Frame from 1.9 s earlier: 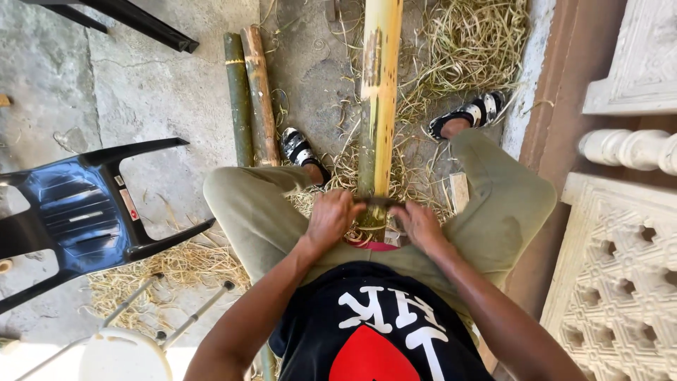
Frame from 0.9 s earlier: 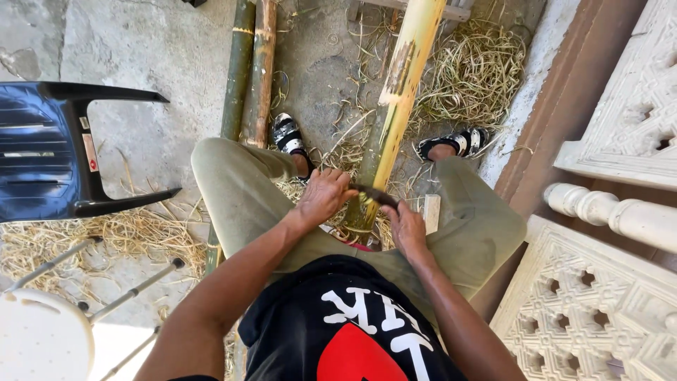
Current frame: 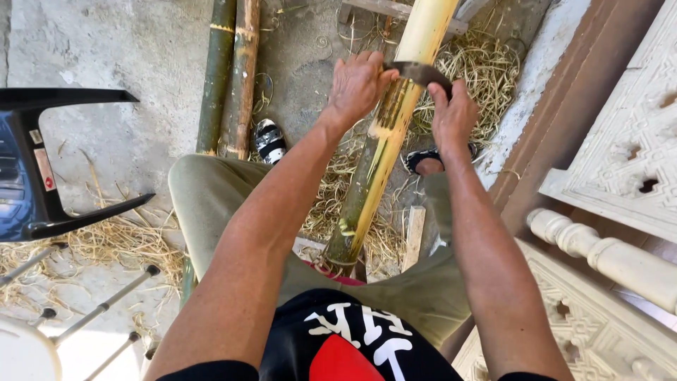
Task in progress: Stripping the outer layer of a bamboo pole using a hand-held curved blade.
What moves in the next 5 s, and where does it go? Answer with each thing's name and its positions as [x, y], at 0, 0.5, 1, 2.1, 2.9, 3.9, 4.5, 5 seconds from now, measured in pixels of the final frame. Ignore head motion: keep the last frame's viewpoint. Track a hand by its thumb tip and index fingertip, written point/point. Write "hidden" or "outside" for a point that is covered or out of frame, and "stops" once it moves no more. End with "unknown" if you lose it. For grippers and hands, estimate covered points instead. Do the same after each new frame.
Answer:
curved sickle blade: [416, 71] [375, 182] [375, 143] [367, 190] [418, 45] [339, 236] [417, 43] [393, 128]
left hand: [398, 71]/[378, 71] [357, 186]/[342, 181] [357, 147]/[346, 146] [348, 195]/[337, 186] [401, 51]/[384, 55] [321, 232]/[310, 226] [395, 47]/[381, 43] [373, 131]/[364, 122]
right hand: [430, 82]/[442, 96] [390, 197]/[401, 205] [394, 158]/[404, 168] [382, 207]/[399, 215] [435, 62]/[449, 70] [355, 252]/[373, 258] [432, 63]/[447, 70] [412, 142]/[427, 150]

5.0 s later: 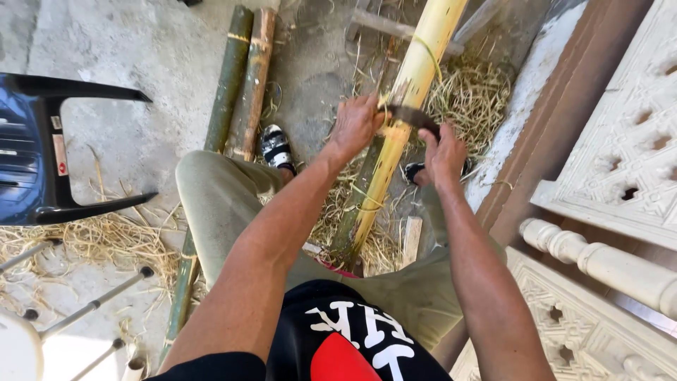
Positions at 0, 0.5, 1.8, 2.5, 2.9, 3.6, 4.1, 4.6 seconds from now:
curved sickle blade: [405, 113] [366, 213] [376, 199] [372, 220] [383, 189] [370, 220] [309, 157] [318, 166]
partly stripped bamboo pole: [403, 106] [403, 106] [403, 106] [403, 106] [403, 106] [403, 106] [403, 106] [411, 82]
left hand: [388, 114]/[379, 107] [345, 210]/[332, 208] [356, 202]/[345, 198] [352, 226]/[345, 221] [364, 195]/[354, 189] [350, 238]/[337, 233] [323, 183]/[300, 178] [323, 192]/[308, 183]
right hand: [421, 128]/[434, 137] [384, 226]/[396, 231] [386, 212]/[399, 216] [385, 230]/[393, 232] [396, 200]/[400, 202] [381, 240]/[387, 238] [383, 220]/[388, 216] [346, 208]/[376, 205]

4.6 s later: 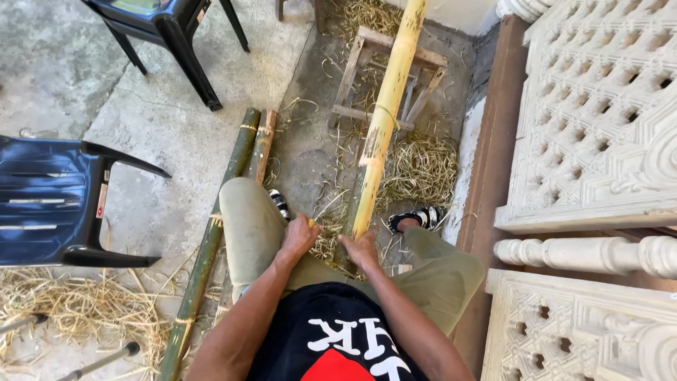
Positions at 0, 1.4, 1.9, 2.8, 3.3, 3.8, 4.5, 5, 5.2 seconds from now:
curved sickle blade: [315, 203] [318, 185] [361, 134] [314, 145] [382, 158] [394, 128] [389, 153] [383, 143] [397, 104]
partly stripped bamboo pole: [379, 135] [394, 132] [392, 122] [387, 137] [385, 143] stops
left hand: [320, 224]/[307, 219] [318, 212]/[308, 211] [364, 148]/[353, 148] [306, 172]/[304, 180] [363, 154]/[347, 163] [385, 129]/[370, 133] [380, 150]/[366, 154] [373, 144]/[359, 150] [388, 103]/[373, 108]
right hand: [340, 236]/[364, 236] [343, 222]/[366, 222] [345, 217]/[367, 218] [345, 221]/[367, 220] [423, 186]/[427, 187] [399, 131]/[406, 140] [394, 155]/[402, 165] [393, 147]/[395, 154] [401, 111]/[407, 121]

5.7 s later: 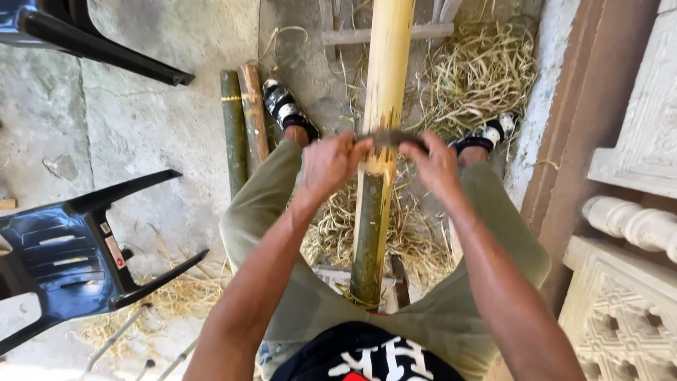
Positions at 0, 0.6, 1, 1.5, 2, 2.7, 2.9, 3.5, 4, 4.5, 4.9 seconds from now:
curved sickle blade: [387, 138] [386, 131] [395, 107] [380, 211] [385, 131] [386, 151] [381, 175] [388, 147] [392, 105] [386, 159] [369, 269]
left hand: [368, 145]/[351, 157] [366, 139]/[349, 149] [377, 115]/[355, 124] [366, 220]/[345, 225] [369, 142]/[355, 142] [373, 162]/[351, 167] [368, 188]/[346, 193] [371, 156]/[351, 164] [374, 111]/[354, 120] [370, 172]/[348, 178] [362, 265]/[343, 265]
right hand: [402, 148]/[410, 148] [403, 140]/[412, 146] [407, 114]/[421, 118] [399, 216]/[405, 211] [404, 142]/[404, 140] [399, 157]/[409, 156] [397, 182]/[402, 182] [401, 154]/[408, 158] [403, 108]/[411, 111] [395, 166]/[402, 164] [383, 272]/[390, 278]

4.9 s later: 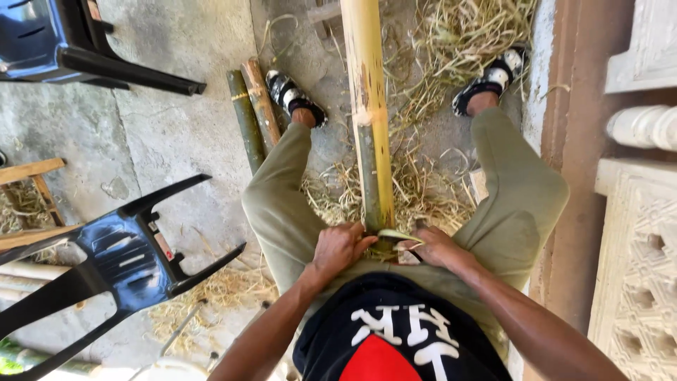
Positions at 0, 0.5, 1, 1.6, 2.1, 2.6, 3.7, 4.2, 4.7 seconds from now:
curved sickle blade: [384, 236] [381, 128] [391, 243] [369, 43] [378, 123] [374, 113] [367, 75] [378, 101] [370, 49]
left hand: [373, 229]/[355, 232] [366, 139]/[348, 148] [381, 243]/[363, 243] [354, 56]/[338, 64] [362, 133]/[346, 141] [357, 125]/[343, 132] [347, 89]/[336, 97] [356, 109]/[347, 116] [350, 60]/[339, 67]
right hand: [401, 239]/[409, 245] [391, 131]/[398, 134] [407, 247]/[422, 252] [385, 51]/[401, 54] [395, 130]/[411, 132] [394, 118]/[408, 124] [381, 80]/[393, 79] [400, 99]/[416, 103] [389, 55]/[410, 58]

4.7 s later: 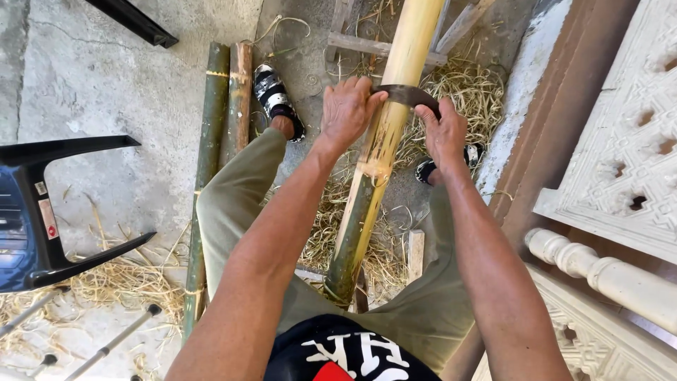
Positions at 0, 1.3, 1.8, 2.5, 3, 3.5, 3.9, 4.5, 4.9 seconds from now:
curved sickle blade: [403, 94] [388, 133] [374, 174] [381, 152] [406, 74] [383, 143] [398, 77] [377, 132] [387, 92]
left hand: [385, 97]/[368, 97] [371, 141]/[354, 147] [356, 177]/[341, 186] [365, 150]/[352, 153] [385, 84]/[371, 86] [367, 144]/[355, 148] [379, 80]/[365, 85] [359, 134]/[349, 139] [368, 96]/[359, 101]
right hand: [416, 107]/[430, 117] [412, 150]/[413, 163] [399, 169]/[407, 180] [403, 153]/[416, 164] [425, 88]/[440, 99] [405, 153]/[416, 165] [418, 85]/[435, 97] [399, 141]/[409, 153] [407, 99]/[427, 112]

